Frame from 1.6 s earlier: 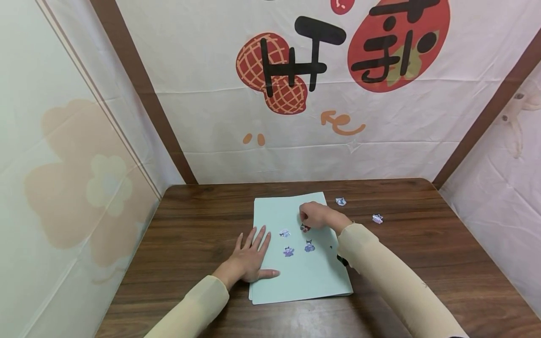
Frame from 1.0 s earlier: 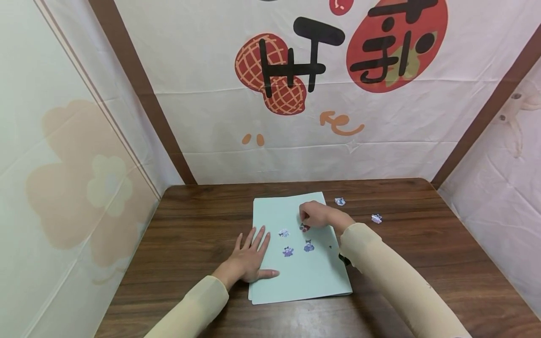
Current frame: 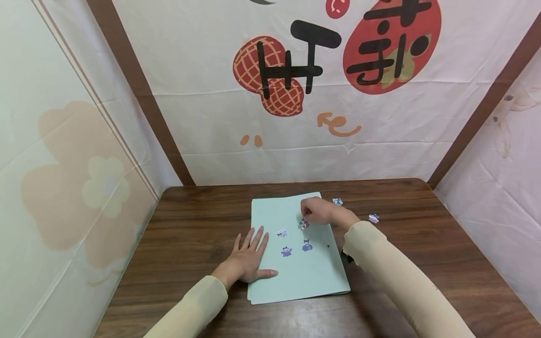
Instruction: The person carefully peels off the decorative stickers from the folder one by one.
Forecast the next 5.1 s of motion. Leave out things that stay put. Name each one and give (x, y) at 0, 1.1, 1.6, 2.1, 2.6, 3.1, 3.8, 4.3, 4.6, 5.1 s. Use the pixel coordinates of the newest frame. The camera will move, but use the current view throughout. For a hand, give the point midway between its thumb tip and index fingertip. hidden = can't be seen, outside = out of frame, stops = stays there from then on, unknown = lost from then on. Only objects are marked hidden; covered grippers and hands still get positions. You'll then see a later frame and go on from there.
purple cartoon sticker: (303, 224) (325, 224) (366, 226) (386, 228) (404, 235) stops
right hand: (293, 216) (314, 216) (354, 219) (375, 221) (395, 229) (396, 230) (381, 223) (352, 214) (335, 213) (309, 223)

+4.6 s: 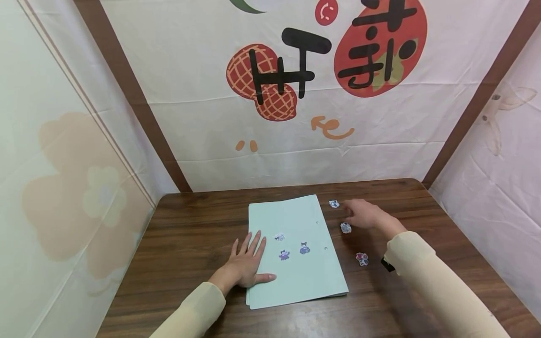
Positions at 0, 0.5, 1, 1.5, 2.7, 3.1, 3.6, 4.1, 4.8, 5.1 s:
right hand: (332, 215) (307, 226) (299, 232) (297, 239) stops

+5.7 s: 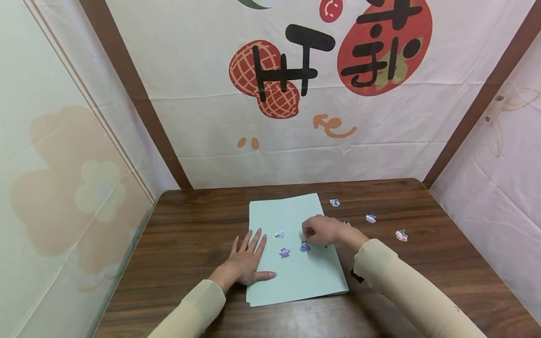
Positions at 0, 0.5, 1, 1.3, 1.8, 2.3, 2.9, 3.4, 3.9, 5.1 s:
purple cartoon sticker: (305, 247) (305, 248) (306, 250) (307, 244) (306, 233) (316, 234) (338, 233) (347, 232) (362, 235) (368, 231)
right hand: (296, 238) (296, 239) (297, 241) (297, 235) (299, 226) (310, 226) (327, 225) (338, 223) (347, 226) (350, 222)

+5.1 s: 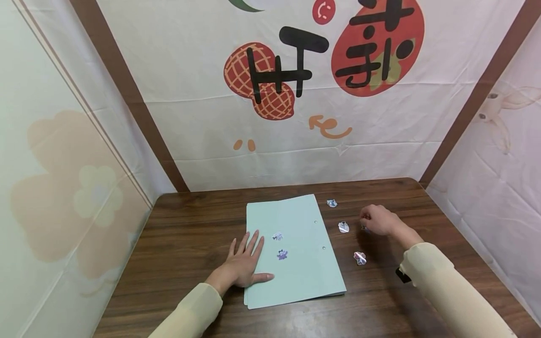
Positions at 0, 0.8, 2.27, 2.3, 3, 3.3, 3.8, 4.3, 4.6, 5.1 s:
right hand: (349, 220) (354, 221) (313, 215) (311, 215) (286, 229) (277, 237) (271, 245) (273, 249) stops

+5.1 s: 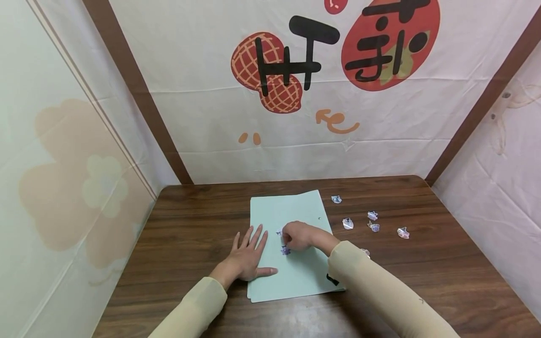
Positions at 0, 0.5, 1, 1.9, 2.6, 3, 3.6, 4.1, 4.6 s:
purple cartoon sticker: (286, 250) (286, 250) (286, 250) (285, 252) (286, 246) (285, 244) (290, 247) (302, 241) (328, 238)
right hand: (276, 245) (276, 245) (275, 243) (274, 244) (275, 240) (274, 236) (280, 241) (293, 236) (319, 233)

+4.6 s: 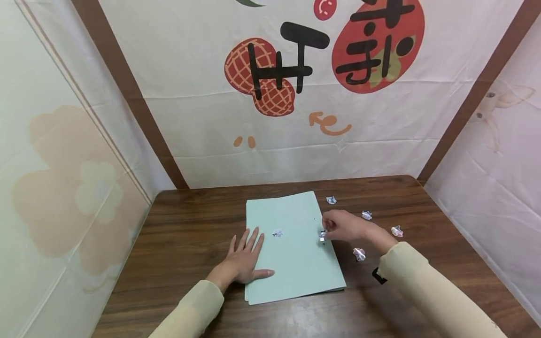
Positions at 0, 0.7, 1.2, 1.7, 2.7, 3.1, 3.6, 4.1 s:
purple cartoon sticker: (323, 237) (348, 236) (352, 241) stops
right hand: (314, 232) (338, 233) (341, 238) (337, 227) (293, 227) (278, 230) (269, 231) (268, 230)

